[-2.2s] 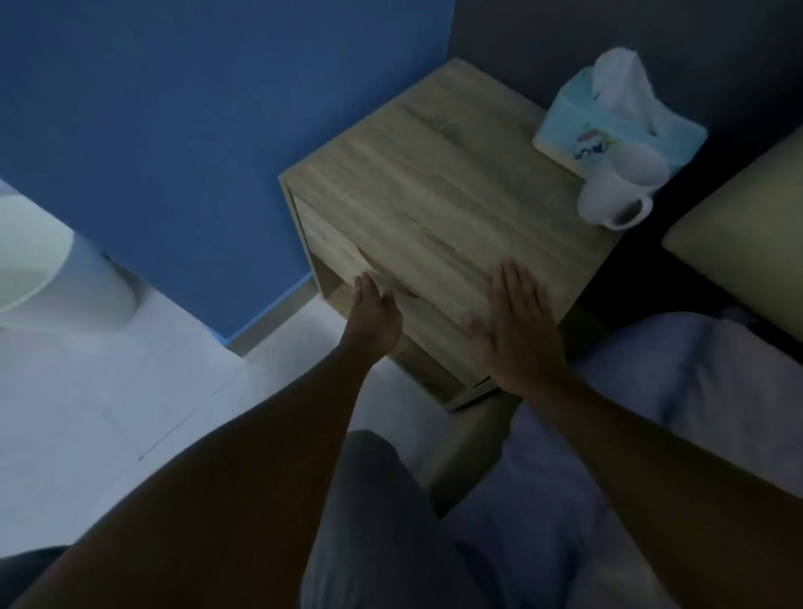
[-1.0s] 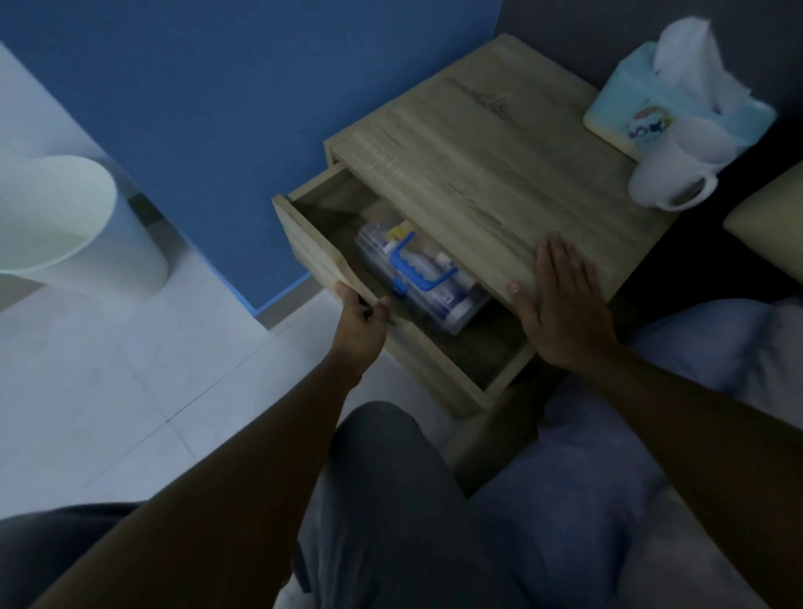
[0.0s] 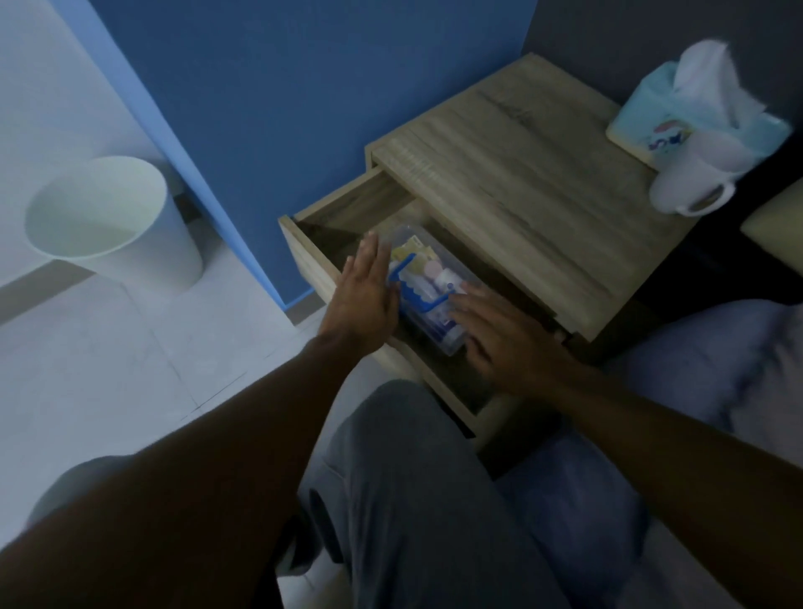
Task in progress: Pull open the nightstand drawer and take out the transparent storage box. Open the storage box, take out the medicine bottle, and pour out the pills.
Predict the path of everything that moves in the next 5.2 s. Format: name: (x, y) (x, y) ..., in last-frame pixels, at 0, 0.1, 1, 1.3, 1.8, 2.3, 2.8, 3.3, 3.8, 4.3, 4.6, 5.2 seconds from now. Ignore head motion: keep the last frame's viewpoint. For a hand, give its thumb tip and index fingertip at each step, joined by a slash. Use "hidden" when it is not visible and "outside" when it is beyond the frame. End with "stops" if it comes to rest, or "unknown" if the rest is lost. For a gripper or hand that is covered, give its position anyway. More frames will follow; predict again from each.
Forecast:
transparent storage box with blue handle: (427, 286) (427, 286) (424, 284) (416, 261) (439, 140) (450, 124) (452, 115) (453, 114) (452, 113) (448, 115) (450, 115) (456, 121)
left hand: (399, 287)/(386, 235) (394, 280)/(384, 233) (401, 251)/(385, 239) (386, 215)/(360, 211) (392, 79)/(366, 64) (414, 74)/(400, 72) (397, 105)/(388, 116) (412, 130)/(417, 142) (416, 124)/(419, 135) (408, 147)/(397, 130) (420, 161)/(410, 121) (418, 167)/(416, 100)
right hand: (468, 338)/(452, 309) (456, 335)/(450, 297) (425, 346)/(470, 275) (415, 330)/(467, 250) (441, 212)/(510, 114) (458, 179)/(514, 94) (467, 141)/(490, 101) (465, 148)/(489, 107) (463, 144)/(487, 104) (463, 172)/(487, 100) (503, 92)/(516, 62) (586, 51)/(614, 24)

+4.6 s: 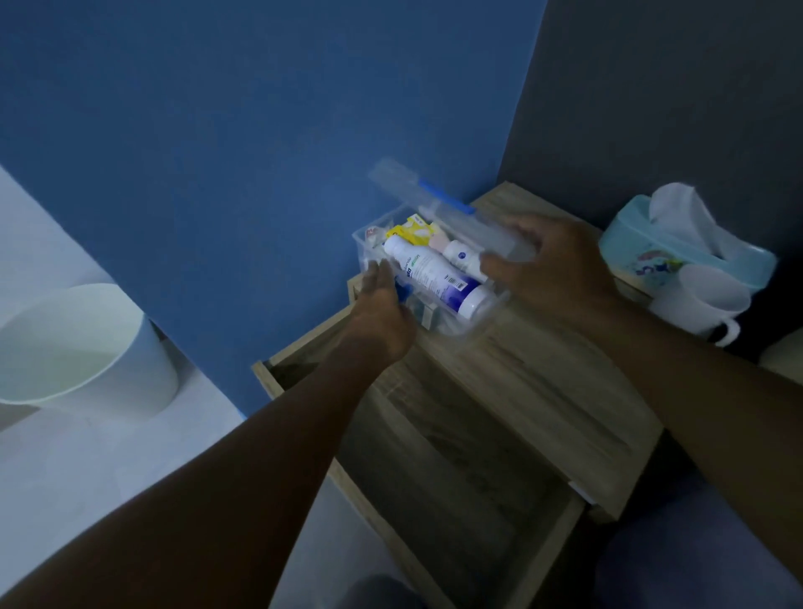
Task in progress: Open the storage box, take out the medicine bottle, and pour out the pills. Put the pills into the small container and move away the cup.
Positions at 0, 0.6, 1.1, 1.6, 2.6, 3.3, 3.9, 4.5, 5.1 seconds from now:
small clear pill container: hidden hidden hidden hidden (468, 292) (477, 326) (490, 342) (530, 348) (547, 388)
round pink lid: (438, 242) (438, 242) (438, 242) (433, 242) (477, 282) (494, 313) (503, 327) (598, 378) (591, 423)
left hand: (401, 307)/(390, 265) (400, 309)/(395, 247) (396, 306)/(397, 246) (397, 305)/(396, 246) (447, 281)/(486, 296) (469, 320)/(503, 327) (482, 335)/(516, 348) (548, 361)/(537, 330) (565, 393)/(557, 368)
right hand: (483, 255)/(493, 220) (560, 202)/(583, 177) (478, 214)/(474, 190) (432, 243)/(429, 236) (479, 289)/(465, 259) (474, 327)/(482, 283) (508, 336)/(490, 316) (590, 379)/(595, 368) (581, 431)/(594, 410)

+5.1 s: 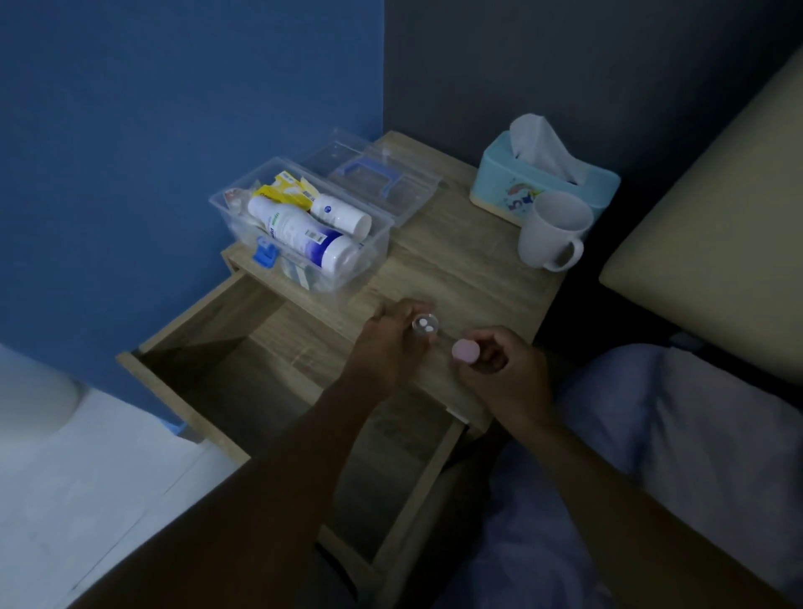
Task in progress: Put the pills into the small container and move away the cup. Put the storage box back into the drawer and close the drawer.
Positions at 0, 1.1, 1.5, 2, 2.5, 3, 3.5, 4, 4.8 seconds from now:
transparent storage box with blue handle: (305, 226) (305, 226) (305, 226) (305, 226) (305, 226) (305, 226) (305, 226) (308, 228) (286, 221)
white mug: (553, 231) (553, 231) (551, 223) (540, 227) (494, 268) (484, 273) (463, 275) stops
left hand: (434, 328)/(429, 306) (402, 343)/(404, 296) (401, 337)/(404, 292) (400, 339)/(403, 296) (401, 339)/(403, 296) (401, 343)/(401, 296) (337, 344)/(354, 317) (245, 255)/(224, 198) (260, 291)/(236, 237)
right hand: (454, 360)/(464, 339) (514, 310)/(504, 296) (530, 234)/(588, 193) (520, 225)/(560, 198) (471, 279)/(512, 236) (458, 290)/(502, 241) (420, 250)/(443, 193) (394, 190)/(422, 199) (348, 195)/(359, 166)

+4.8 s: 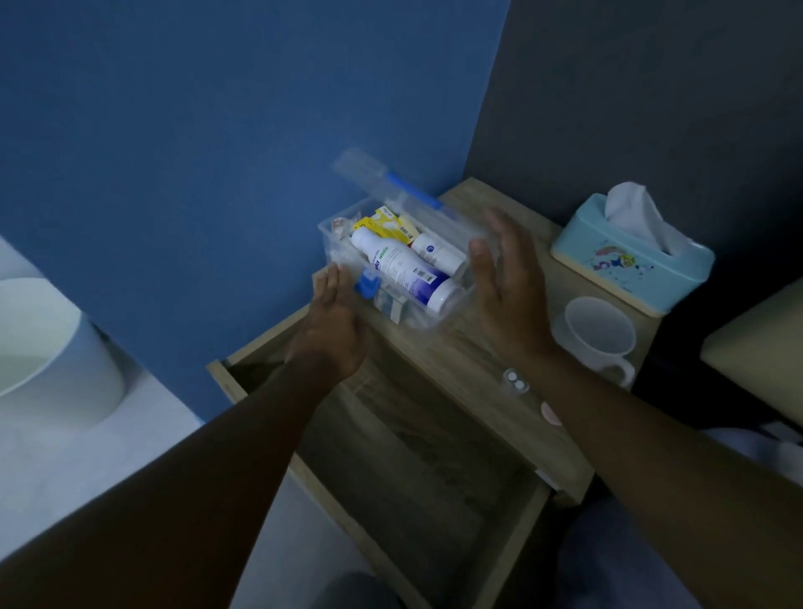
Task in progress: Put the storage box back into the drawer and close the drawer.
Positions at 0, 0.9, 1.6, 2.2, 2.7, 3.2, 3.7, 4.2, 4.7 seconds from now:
transparent storage box with blue handle: (401, 257) (402, 252) (404, 252) (406, 253) (408, 254) (408, 259) (400, 313) (376, 426) (397, 443)
left hand: (358, 320)/(343, 264) (370, 272)/(358, 263) (373, 271)/(363, 263) (353, 282)/(348, 263) (343, 215)/(330, 195) (354, 205)/(347, 216) (336, 248)/(307, 250) (329, 370)/(302, 362) (358, 407)/(335, 382)
right hand: (479, 243)/(487, 216) (425, 292)/(437, 265) (425, 290)/(438, 265) (426, 296)/(434, 266) (421, 280)/(472, 251) (453, 268)/(482, 261) (458, 332)/(493, 308) (414, 470)/(464, 435) (431, 484)/(471, 448)

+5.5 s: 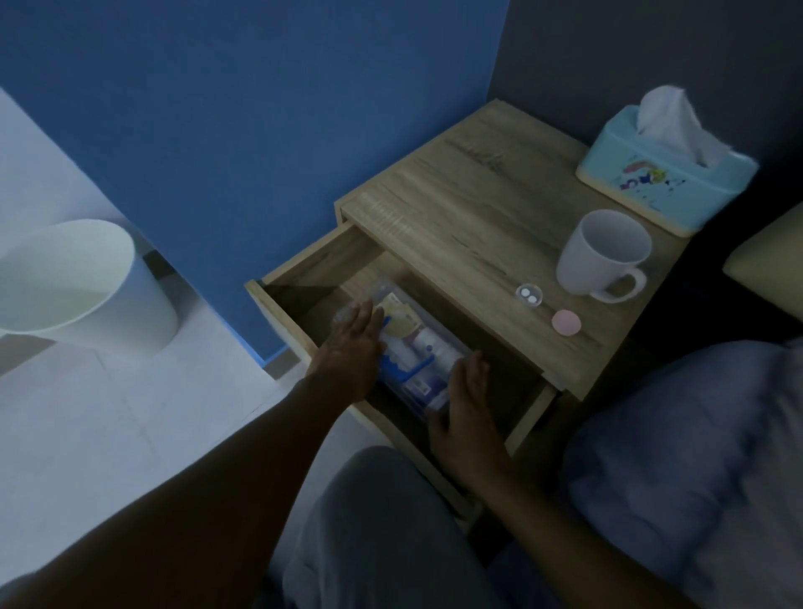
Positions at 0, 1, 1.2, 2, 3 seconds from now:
wooden nightstand drawer: (395, 362) (395, 362) (396, 362) (406, 333) (428, 311)
left hand: (384, 347)/(377, 300) (330, 349)/(319, 311) (347, 359)/(290, 310) (404, 337)/(369, 315) (447, 291)/(408, 279)
right hand: (430, 410)/(462, 352) (476, 366)/(481, 308) (511, 376)/(503, 318) (507, 360)/(502, 323) (513, 360)/(501, 322)

